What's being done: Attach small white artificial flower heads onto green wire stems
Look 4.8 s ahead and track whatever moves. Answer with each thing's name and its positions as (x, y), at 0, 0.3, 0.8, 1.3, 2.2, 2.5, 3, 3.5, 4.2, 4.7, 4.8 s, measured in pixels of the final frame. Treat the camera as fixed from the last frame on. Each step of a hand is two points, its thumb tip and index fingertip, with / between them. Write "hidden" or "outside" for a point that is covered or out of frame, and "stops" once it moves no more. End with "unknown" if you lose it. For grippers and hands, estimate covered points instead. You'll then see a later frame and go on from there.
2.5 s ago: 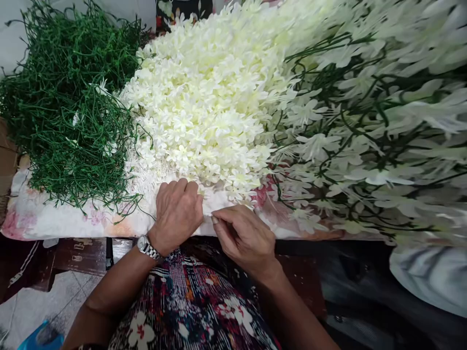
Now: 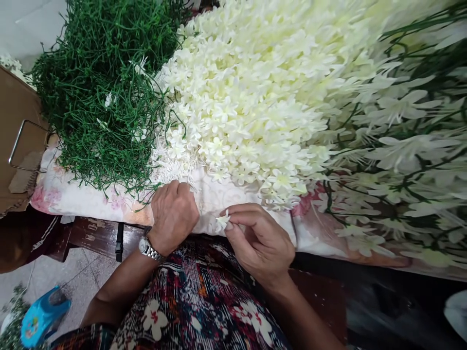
small white flower head: (223, 221) (221, 221) (222, 225) (203, 241) (205, 233) (203, 232) (203, 231) (203, 232) (201, 229) stops
green wire stem: (190, 191) (186, 190) (187, 214) (194, 238) (199, 232) (199, 231) (198, 230) (199, 230) hidden hidden hidden
left hand: (186, 194)/(187, 199) (188, 193)/(183, 197) (185, 218)/(188, 221) (187, 238)/(197, 239) (194, 230)/(200, 234) (194, 228)/(199, 234) (194, 227)/(200, 233) (194, 232)/(197, 239) stops
right hand: (230, 225)/(227, 223) (227, 225)/(225, 224) (228, 228)/(226, 226) (213, 243)/(206, 244) (213, 234)/(206, 235) (212, 232)/(205, 233) (209, 232)/(202, 232) (210, 234)/(203, 233) (207, 232)/(200, 232) (207, 238)/(199, 234) (207, 237)/(200, 232)

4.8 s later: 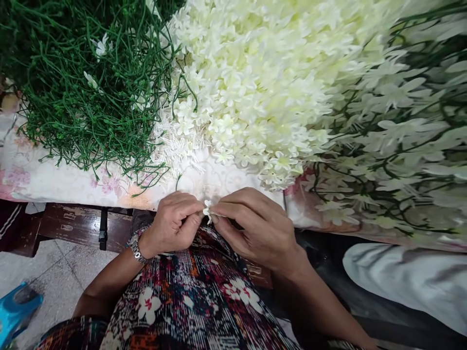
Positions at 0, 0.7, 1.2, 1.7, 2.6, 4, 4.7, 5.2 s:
small white flower head: (208, 211) (225, 215) (209, 224) (181, 239) (196, 244) (173, 255) (162, 242) (176, 243)
green wire stem: hidden (204, 213) (184, 207) (186, 190) (200, 210) (188, 215) (156, 190) (164, 196)
small white flower head: hidden hidden hidden hidden (217, 196) (216, 201) (180, 185) (185, 185)
left hand: (201, 212)/(203, 222) (195, 219)/(206, 199) (186, 194)/(189, 197) (191, 187)/(196, 191) (212, 198)/(213, 201) (213, 213)/(214, 199) (174, 182)/(176, 180) (180, 185)/(181, 181)
right hand: (217, 217)/(213, 213) (229, 215)/(225, 213) (219, 230)/(210, 227) (290, 185)/(293, 182) (217, 205)/(220, 196) (213, 203)/(211, 204) (205, 169)/(205, 175) (201, 192)/(195, 191)

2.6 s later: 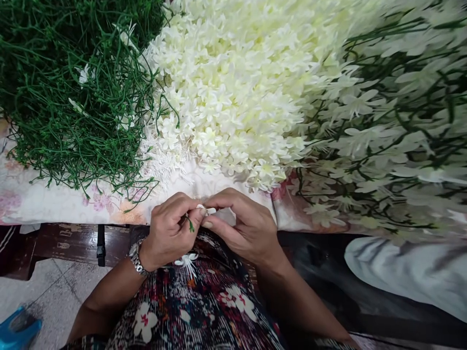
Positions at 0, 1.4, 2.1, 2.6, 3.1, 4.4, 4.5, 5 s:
small white flower head: (188, 262) (165, 276) (154, 261) (168, 261) (175, 261) (174, 268) (180, 266) (181, 264)
green wire stem: (190, 226) (178, 232) (146, 207) (154, 212) (167, 228) (187, 209) (189, 207) (200, 216)
small white flower head: (205, 210) (204, 216) (170, 201) (174, 201) (184, 202) (209, 221) stops
left hand: (201, 212)/(202, 215) (201, 229)/(202, 214) (163, 199)/(166, 196) (170, 201)/(170, 196) (175, 211)/(181, 203) (189, 212)/(196, 190) (189, 212)/(195, 202) (193, 219)/(206, 211)
right hand: (207, 219)/(208, 211) (203, 217)/(200, 219) (193, 183)/(195, 188) (190, 207)/(184, 207) (192, 206)/(188, 208) (215, 219)/(208, 214) (217, 220)/(211, 216) (217, 220)/(210, 219)

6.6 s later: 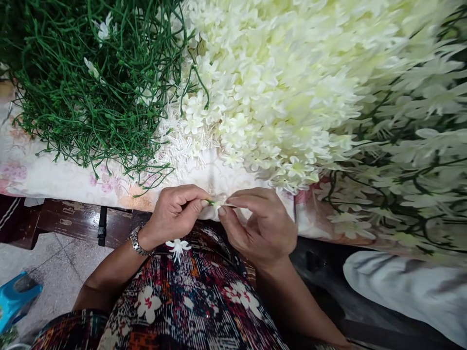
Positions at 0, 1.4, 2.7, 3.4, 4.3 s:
right hand: (219, 207)/(226, 204) (220, 206)/(218, 203) stops

